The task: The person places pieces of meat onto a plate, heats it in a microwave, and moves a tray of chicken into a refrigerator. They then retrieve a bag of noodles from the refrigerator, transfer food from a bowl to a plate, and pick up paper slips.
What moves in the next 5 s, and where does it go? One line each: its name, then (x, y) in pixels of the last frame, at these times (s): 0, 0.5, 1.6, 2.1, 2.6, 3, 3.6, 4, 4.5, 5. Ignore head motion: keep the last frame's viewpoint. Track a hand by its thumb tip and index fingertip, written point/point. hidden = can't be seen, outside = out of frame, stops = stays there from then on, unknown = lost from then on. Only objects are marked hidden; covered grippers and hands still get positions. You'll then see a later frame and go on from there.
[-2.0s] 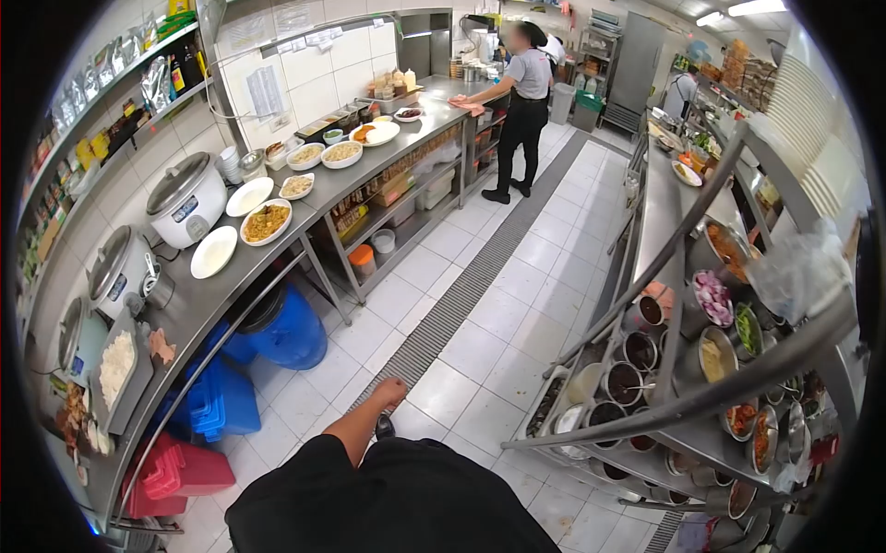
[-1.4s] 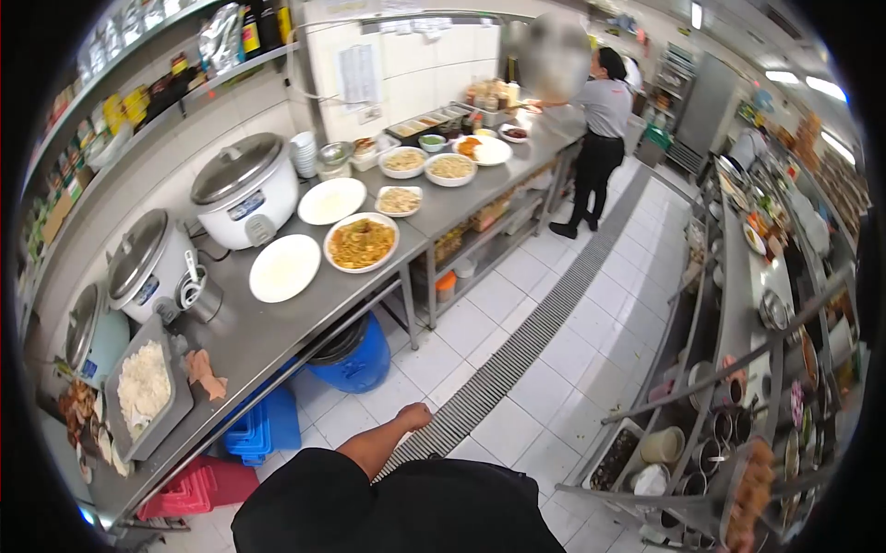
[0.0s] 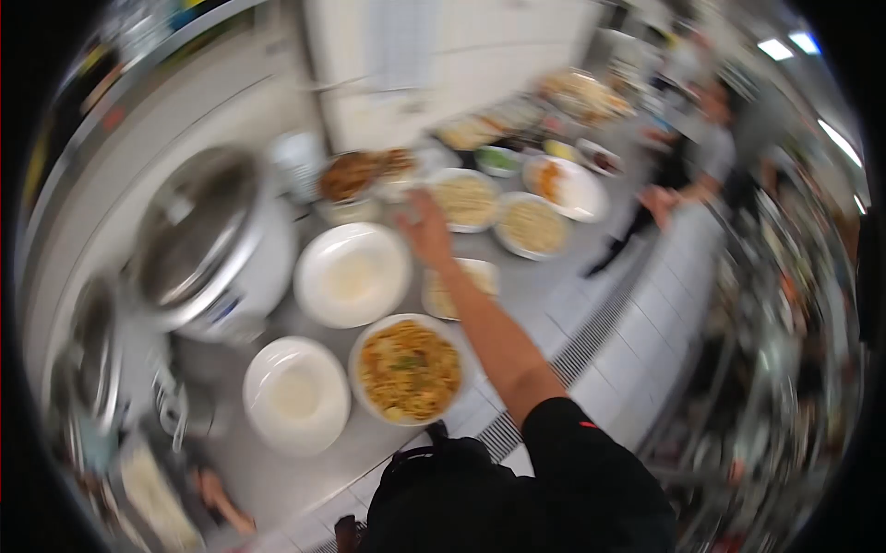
small steel bowl with white residue: hidden hidden (765, 471) (765, 471) (765, 471) (763, 467) (740, 428) (667, 519) outside hidden
left hand: (362, 518)/(355, 514) (381, 462)/(377, 463) (529, 447)/(524, 449) (667, 349)/(661, 350) (660, 364)/(653, 361) (712, 357)/(705, 357) (741, 413)/(736, 416) (677, 503)/(672, 508) outside outside
right hand: (403, 215)/(411, 195) outside (580, 550)/(578, 549) (724, 443)/(722, 444) (757, 472)/(748, 473) (758, 470)/(755, 468) (733, 446)/(729, 445) outside outside outside

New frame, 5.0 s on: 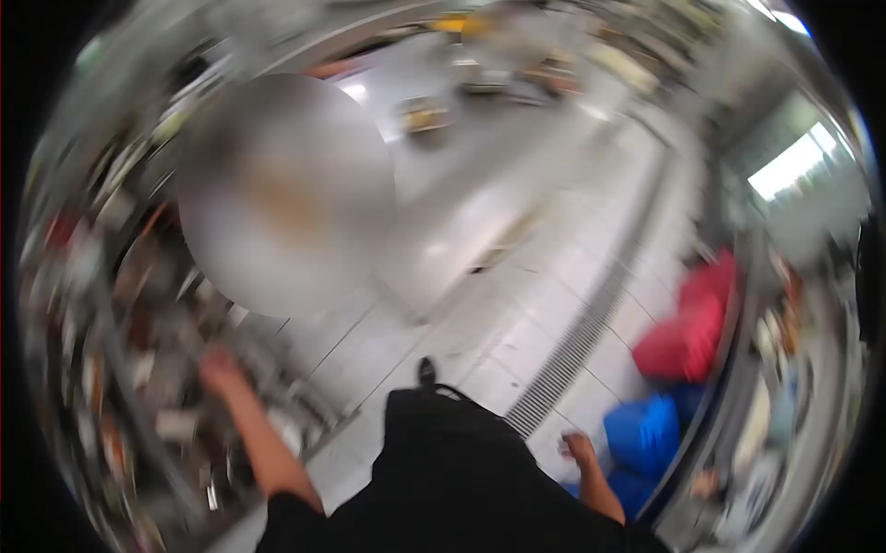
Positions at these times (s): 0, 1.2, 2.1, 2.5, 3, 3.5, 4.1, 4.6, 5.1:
left hand: (201, 356)/(207, 345) (551, 228)/(549, 232) (706, 186)/(704, 187) (782, 244)/(783, 246) (788, 309)/(794, 316) (789, 283)/(790, 290) (790, 266)/(789, 268) (791, 275)/(796, 275) (784, 270)/(786, 274)
right hand: (561, 432)/(559, 437) (653, 277)/(650, 279) (760, 269)/(759, 271) (771, 281)/(773, 285) stops

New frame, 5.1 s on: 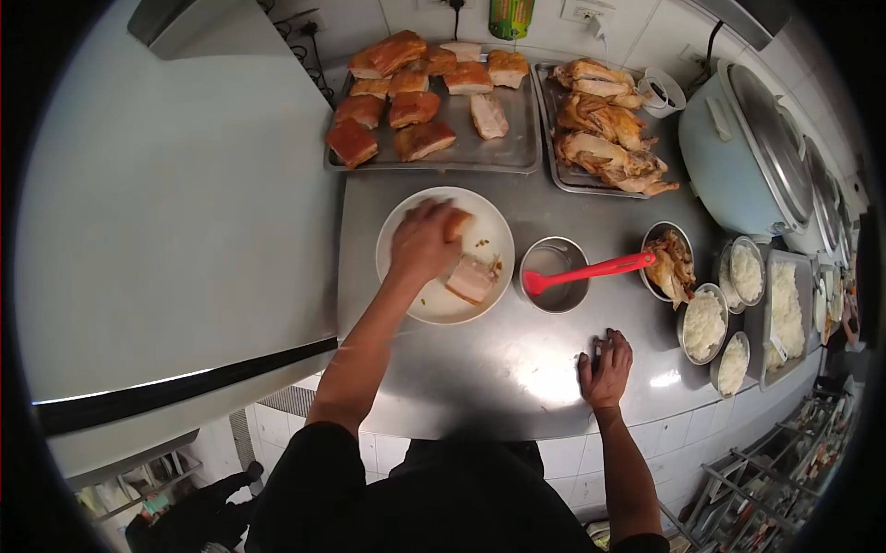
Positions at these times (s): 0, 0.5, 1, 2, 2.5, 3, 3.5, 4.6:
large brown-skinned pork belly piece: (448, 225) (468, 231) stops
small pale pork belly slice: (471, 279) (471, 279) (471, 279) (471, 279) (471, 279) (471, 279) (472, 281) (471, 127)
reddish square pork belly piece: (352, 142) (349, 144) (415, 237) stops
golden pork belly piece: (467, 77) (467, 77) (467, 77) (467, 77) (472, 79) (476, 90) (470, 274) (470, 274)
left hand: (451, 234)/(440, 201) (368, 129)/(340, 117) (430, 253)/(419, 207) (458, 117)/(454, 98) (474, 88)/(479, 73) (471, 81)/(451, 64) (476, 278)/(491, 259) (492, 93)/(496, 60)

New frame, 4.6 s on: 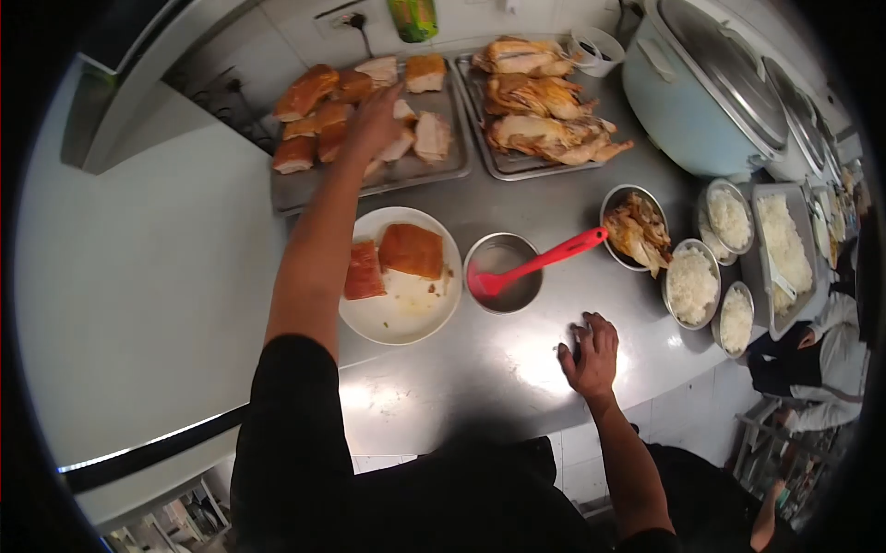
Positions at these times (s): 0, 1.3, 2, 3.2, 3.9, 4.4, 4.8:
reddish square pork belly piece: (361, 271) (361, 271) (361, 271) (361, 271) (354, 266) (349, 262) (362, 252)
long pork belly piece: (307, 91) (307, 91) (367, 87) (415, 114) stops
thick golden pork belly piece: hidden hidden hidden (354, 317) (371, 343) (366, 317) (367, 311)
left hand: (402, 104)/(398, 70) (396, 278)/(381, 278) (375, 95)/(359, 69) (351, 334)/(335, 295) (380, 352)/(344, 332) (384, 338)/(333, 310) (388, 336)/(331, 302)
right hand: (565, 344)/(578, 325) (566, 346)/(580, 326) (568, 334)/(583, 314) (564, 342)/(573, 327) (341, 275)/(345, 259) (334, 254)/(336, 230) (367, 253)/(373, 242)

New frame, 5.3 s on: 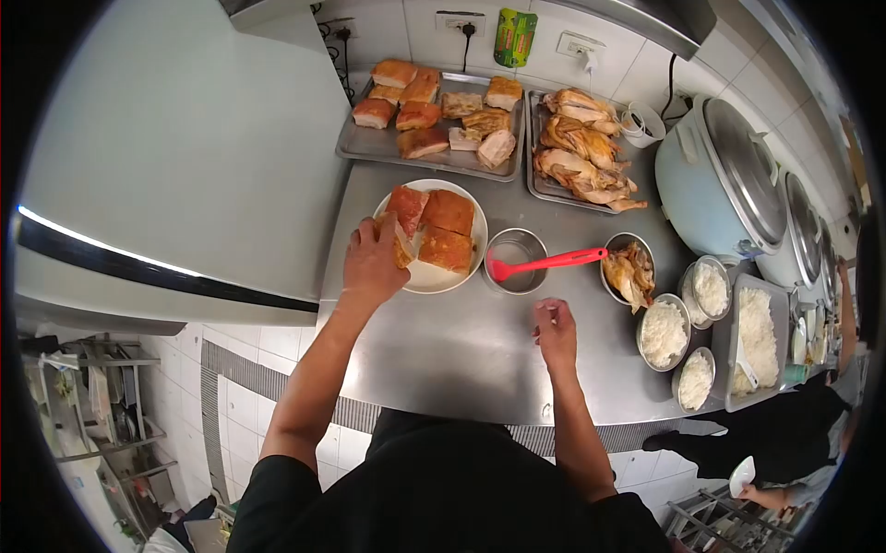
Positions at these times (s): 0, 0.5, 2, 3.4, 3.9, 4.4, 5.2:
round white plate: (429, 236) (429, 236) (429, 236) (429, 236) (429, 236) (429, 236) (433, 254)
reddish square pork belly piece: (406, 209) (406, 209) (406, 209) (406, 209) (406, 209) (406, 209) (402, 234)
thick golden pork belly piece: (396, 245) (402, 257) (402, 257) (402, 257) (402, 257) (402, 257) (418, 281)
steel cup with red brush: (516, 261) (522, 263) (571, 279) stops
clear bag of yellow noodles: hidden hidden hidden (626, 373) (620, 371) (656, 382) (621, 356)
left hand: (401, 263)/(390, 210) (379, 242)/(357, 223) outside (615, 342)/(611, 336) (458, 358)/(462, 360) (461, 352)/(466, 352) (378, 266)/(386, 266)
right hand: (538, 301)/(542, 301) (549, 276)/(549, 283) (575, 362)/(571, 367) (610, 428)/(604, 428) (638, 372)/(639, 374) (708, 398)/(698, 406) (531, 392)/(531, 387)

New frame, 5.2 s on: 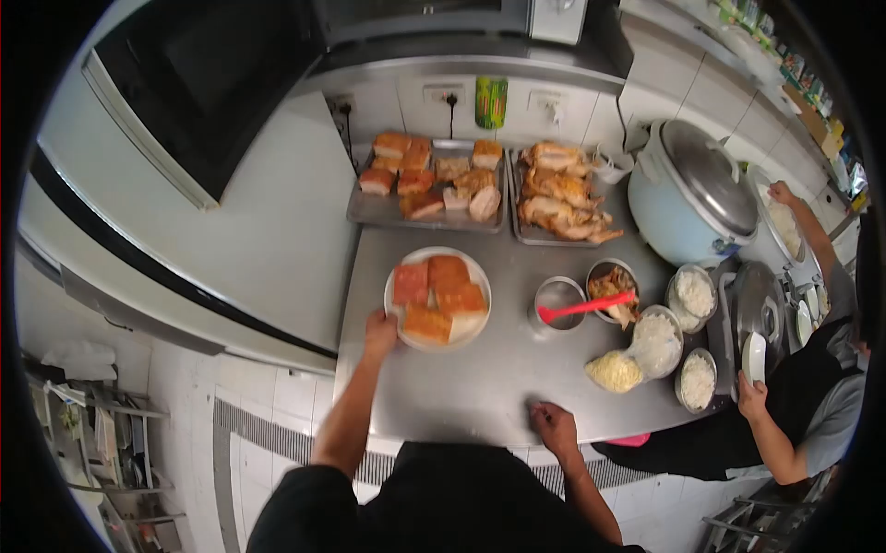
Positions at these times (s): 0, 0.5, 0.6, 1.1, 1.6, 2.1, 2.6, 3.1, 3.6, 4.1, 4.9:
round white plate: (438, 299) (417, 231) (405, 150) outside outside outside hidden hidden hidden hidden hidden
large brown-skinned pork belly piece: (447, 272) (431, 169) (415, 84) hidden hidden hidden hidden hidden hidden hidden hidden
reddish square pork belly piece: (410, 283) (356, 206) (331, 124) outside outside outside hidden hidden hidden hidden hidden
golden pork belly piece: (460, 297) (452, 216) (443, 125) outside outside outside hidden hidden hidden hidden hidden
thick golden pork belly piece: (426, 324) (383, 279) (362, 196) outside outside outside hidden hidden hidden hidden hidden
black microwave door: (205, 86) (205, 86) (205, 86) (205, 86) (205, 86) (209, 63) outside outside stops
left hand: (391, 313)/(397, 313) (328, 262)/(342, 258) (303, 191)/(319, 187) outside outside (118, 146)/(102, 134) outside (573, 6)/outside (574, 7)/outside (450, 220)/(454, 229) (526, 229)/(523, 233)
right hand: (536, 409)/(536, 405) (545, 399)/(546, 396) (547, 399)/(547, 396) (552, 397)/(553, 394) (554, 394)/(554, 393) (550, 398)/(549, 397) (552, 400)/(552, 397) (554, 400)/(555, 396) (555, 400)/(556, 398) (550, 396)/(551, 396) (555, 393)/(555, 393)

